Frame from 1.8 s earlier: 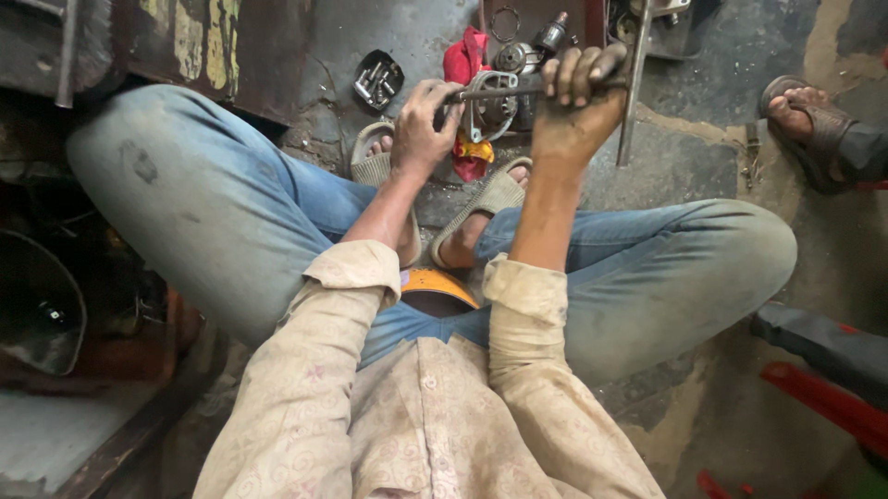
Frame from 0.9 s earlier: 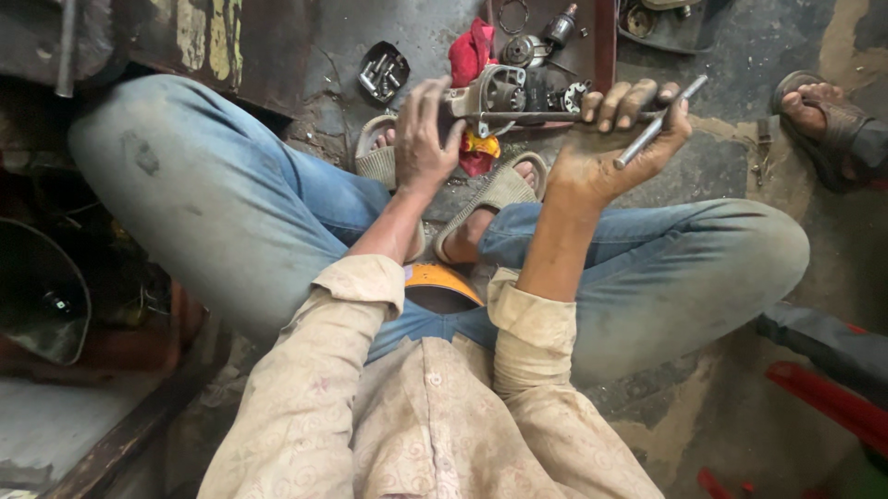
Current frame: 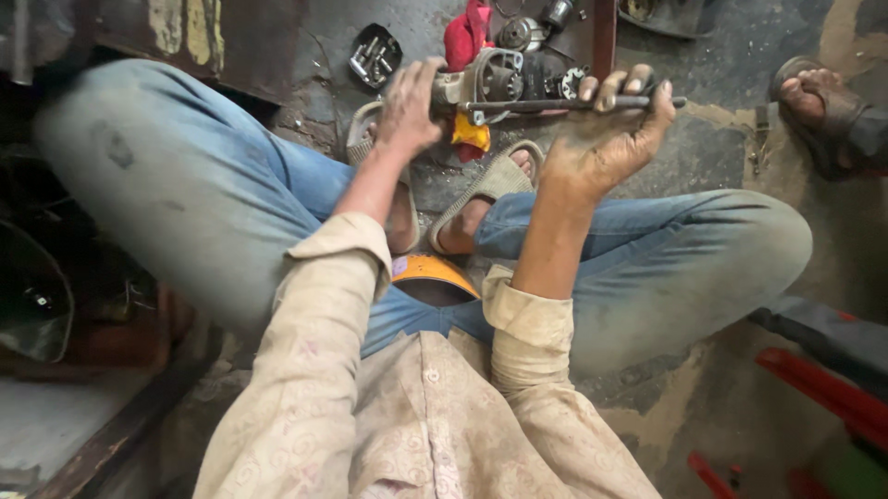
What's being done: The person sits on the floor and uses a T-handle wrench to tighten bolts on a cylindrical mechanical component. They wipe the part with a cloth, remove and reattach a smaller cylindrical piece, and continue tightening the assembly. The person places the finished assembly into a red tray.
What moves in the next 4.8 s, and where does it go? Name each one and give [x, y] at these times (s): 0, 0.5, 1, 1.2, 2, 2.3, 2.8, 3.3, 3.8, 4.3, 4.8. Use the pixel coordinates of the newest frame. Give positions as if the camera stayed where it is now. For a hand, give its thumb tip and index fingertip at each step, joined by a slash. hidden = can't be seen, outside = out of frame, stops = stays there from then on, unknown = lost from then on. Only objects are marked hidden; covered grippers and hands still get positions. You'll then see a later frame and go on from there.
T-handle socket wrench: [569, 104] [572, 105] [564, 109] [562, 100] [596, 87] [546, 76] [545, 83] [546, 83] [533, 76] [533, 72] [524, 83]
silver starter motor gear housing: [493, 83] [498, 87] [493, 81] [493, 80] [483, 78] [474, 77] [474, 79] [468, 80] stops
left hand: [439, 121]/[440, 63] [446, 119]/[445, 83] [445, 121]/[443, 85] [442, 120]/[441, 80] [463, 118]/[477, 66] [460, 116]/[458, 61] [448, 117]/[452, 66] [440, 117]/[447, 67] [441, 116]/[450, 62] [438, 118]/[446, 64] [436, 113]/[442, 64]
right hand: [672, 88]/[651, 87] [681, 74]/[654, 98] [651, 78]/[653, 55] [614, 76]/[605, 46] [597, 84]/[620, 55] [584, 104]/[556, 79] [570, 87]/[550, 71] [594, 71]/[562, 67] [595, 42]/[548, 53] [583, 49]/[550, 56] [572, 60]/[531, 61]

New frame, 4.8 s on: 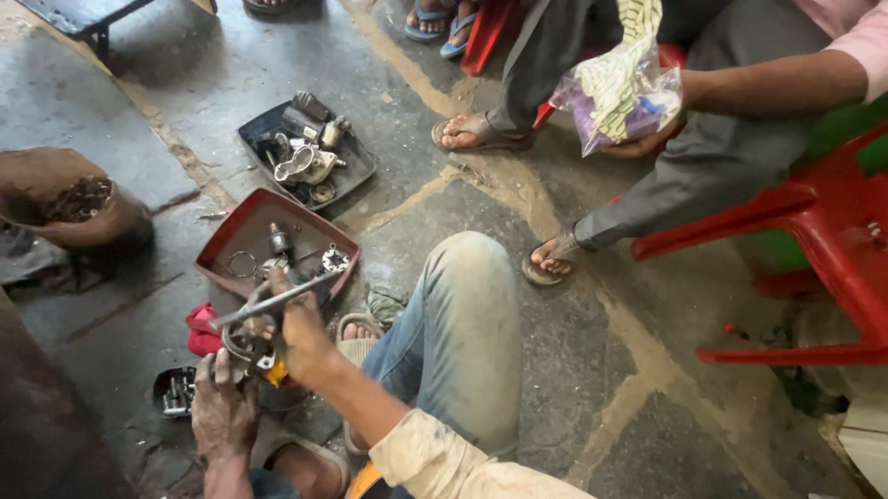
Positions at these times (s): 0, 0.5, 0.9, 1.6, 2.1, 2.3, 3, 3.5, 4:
T-handle socket wrench: [269, 316] [269, 315] [266, 315] [266, 331] [268, 329] [259, 331] [271, 324] [288, 318] [285, 307]
silver starter motor gear housing: [251, 340] [250, 340] [245, 338] [246, 329] [248, 328] [248, 329] [246, 326] stops
grey-green rag: [386, 305] [386, 305] [386, 305] [397, 304] [493, 81] [530, 61] hidden hidden [389, 232]
left hand: [254, 375]/[221, 351] [258, 377]/[220, 352] [262, 374]/[219, 346] [266, 344]/[261, 334] [269, 343]/[261, 335] [272, 348]/[259, 335] [268, 339]/[262, 334] [280, 342]/[273, 331] [281, 345]/[275, 318]
right hand: [282, 278]/[260, 302] [275, 273]/[264, 297] [291, 282]/[260, 290] [367, 285]/[373, 294] [452, 63]/[469, 60] [479, 30]/[476, 34] [443, 95]/[442, 92] [387, 168]/[382, 147] [276, 305]/[276, 294]

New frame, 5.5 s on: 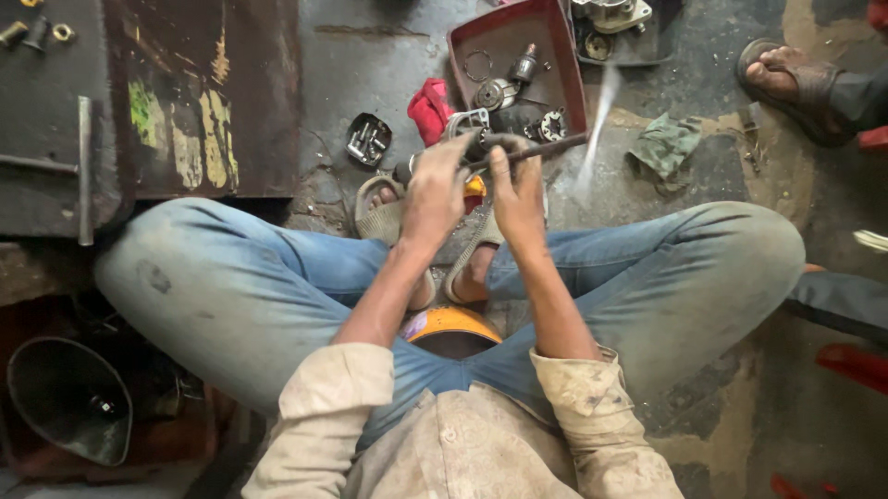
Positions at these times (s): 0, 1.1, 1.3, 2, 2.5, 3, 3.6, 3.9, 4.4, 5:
T-handle socket wrench: [520, 154] [523, 153] [518, 164] [538, 147] [558, 145] [589, 154] [585, 162] [598, 114] [525, 116] [511, 116]
small cylindrical solenoid: [412, 169] [418, 166] [419, 165] [421, 165] [418, 166] [416, 170] [420, 158] [422, 151] [431, 157] [427, 160]
left hand: [459, 172]/[463, 147] [437, 191]/[423, 180] [437, 192]/[424, 178] [444, 184]/[434, 175] [450, 171]/[446, 169] [470, 176]/[465, 165] [470, 97]/[470, 82] [421, 143]/[418, 133] [448, 149]/[438, 132] [446, 153]/[430, 142]
right hand: [494, 152]/[494, 141] [461, 170]/[475, 162] [455, 177]/[469, 169] [473, 164]/[490, 150] [488, 161]/[499, 150] [579, 141]/[566, 149] [592, 145]/[577, 155] [559, 112]/[560, 101] [465, 126]/[469, 112] [504, 110]/[510, 82]

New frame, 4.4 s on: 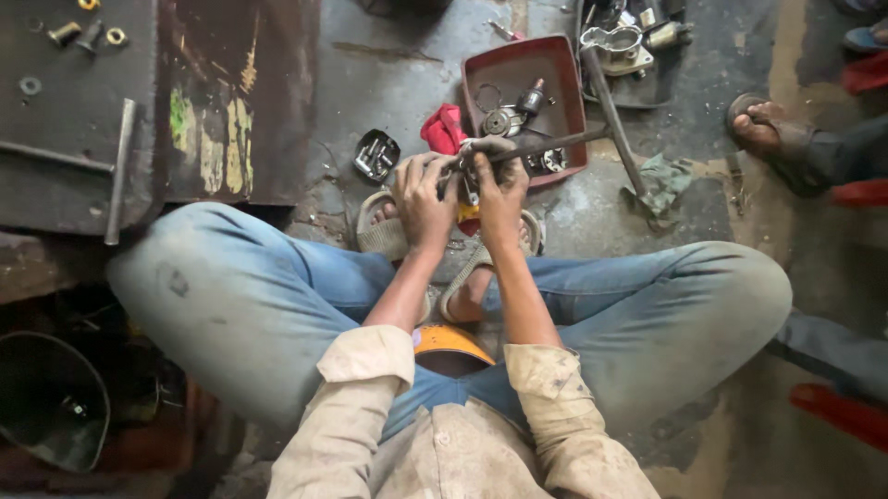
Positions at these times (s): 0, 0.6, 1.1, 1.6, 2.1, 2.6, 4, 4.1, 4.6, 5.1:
T-handle socket wrench: [534, 148] [523, 148] [515, 155] [515, 113] [519, 124] [520, 135] [513, 149] [512, 149] [511, 146] [516, 130]
left hand: [458, 173]/[451, 157] [456, 177]/[441, 166] [458, 183]/[414, 167] [457, 183]/[430, 168] stops
right hand: [477, 153]/[482, 141] [517, 142]/[524, 117] [512, 147]/[533, 139] [543, 121]/[565, 108] [559, 112]/[553, 86] [600, 96]/[567, 115] [584, 82]/[552, 112] [585, 92]/[551, 105] [580, 76]/[549, 102] [521, 108]/[525, 102]

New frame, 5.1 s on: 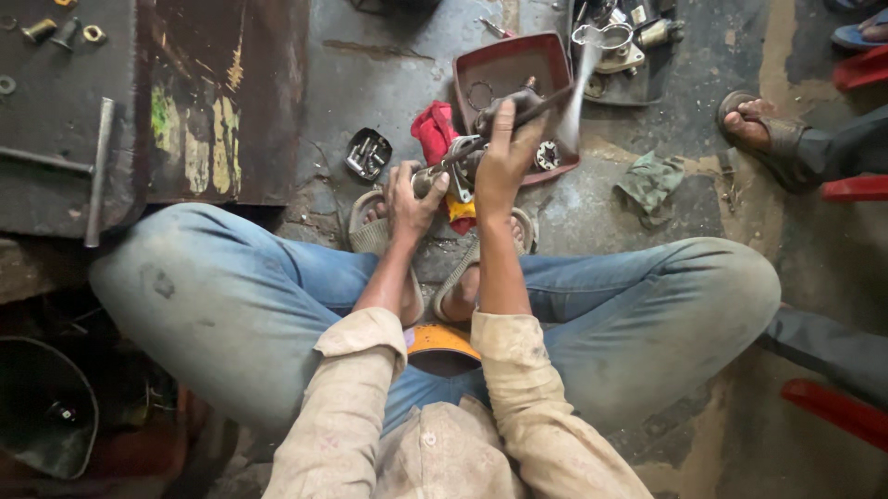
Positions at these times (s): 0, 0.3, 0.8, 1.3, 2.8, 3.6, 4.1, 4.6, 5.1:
T-handle socket wrench: [506, 128] [494, 124] [486, 134] [582, 113] [401, 78] [409, 83] stops
silver starter motor gear housing: [465, 164] [462, 163] [453, 166] [472, 163] [470, 166] [460, 170] [462, 143] [469, 171] [510, 161]
small cylindrical solenoid: [423, 182] [423, 181] [419, 181] [423, 182] [423, 180] [421, 178] [407, 166] [411, 159] [478, 110]
red and yellow cloth: [434, 133] [434, 133] [434, 133] [434, 133] [434, 133] [443, 138] [444, 197] [440, 292] [440, 292]
left hand: [450, 175]/[421, 162] [450, 173]/[420, 161] [446, 172]/[420, 157] [449, 170]/[419, 159] [454, 167]/[421, 153] [446, 167]/[420, 152] [427, 144]/[420, 147] [444, 155]/[417, 140] [516, 147]/[513, 129]
right hand: [511, 106]/[515, 99] [448, 158]/[468, 137] [440, 169]/[458, 140] [513, 137]/[531, 119] [417, 116]/[414, 107] [431, 164]/[439, 126] [436, 199]/[479, 170] [490, 197]/[500, 189] [538, 149]/[517, 133]

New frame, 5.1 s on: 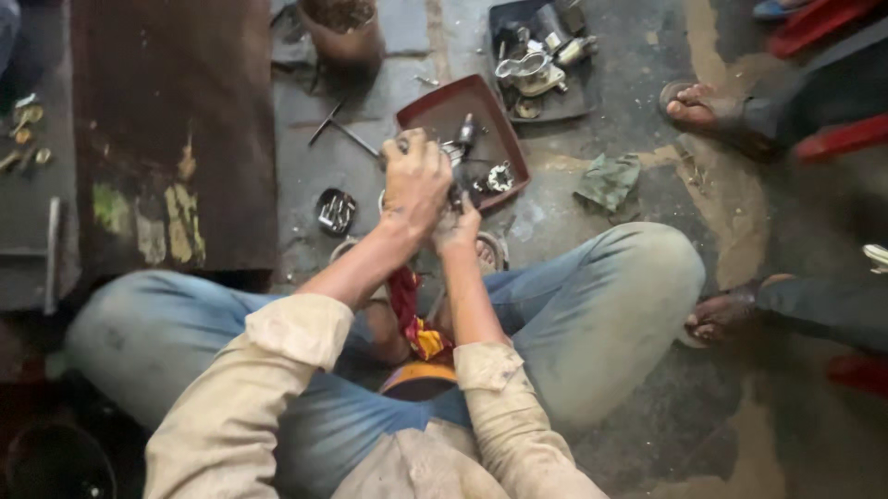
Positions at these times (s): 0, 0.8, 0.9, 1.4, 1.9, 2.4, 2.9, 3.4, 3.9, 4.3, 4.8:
silver starter motor gear housing: [444, 187] [396, 188] [390, 190] [400, 194] [432, 194] [421, 202] [408, 201] stops
small cylindrical solenoid: [398, 150] [417, 162] [416, 163] [433, 171] [404, 166] [374, 160] [342, 154] [308, 194] [321, 180] [331, 170] [411, 122]
red and yellow cloth: [416, 319] [416, 319] [416, 319] [416, 319] [416, 319] [416, 319] [416, 319] [399, 288] [360, 302] [356, 295] [342, 282]
left hand: [441, 173]/[435, 159] [430, 169]/[421, 152] [430, 170]/[422, 152] [450, 176]/[447, 153] [453, 187]/[449, 162] [454, 176]/[438, 160] [370, 159]/[342, 145] [321, 175]/[308, 179] [327, 209]/[326, 191] [339, 176]/[320, 155] [399, 100]/[400, 114]
right hand: [472, 172]/[449, 162] [424, 197]/[427, 192] [422, 197]/[426, 191] [409, 209]/[410, 202] [425, 183]/[445, 167] [416, 180]/[451, 162] [427, 213]/[466, 215] [390, 262]/[412, 250] [367, 251]/[364, 258] [361, 259]/[371, 265] [338, 252]/[345, 238]

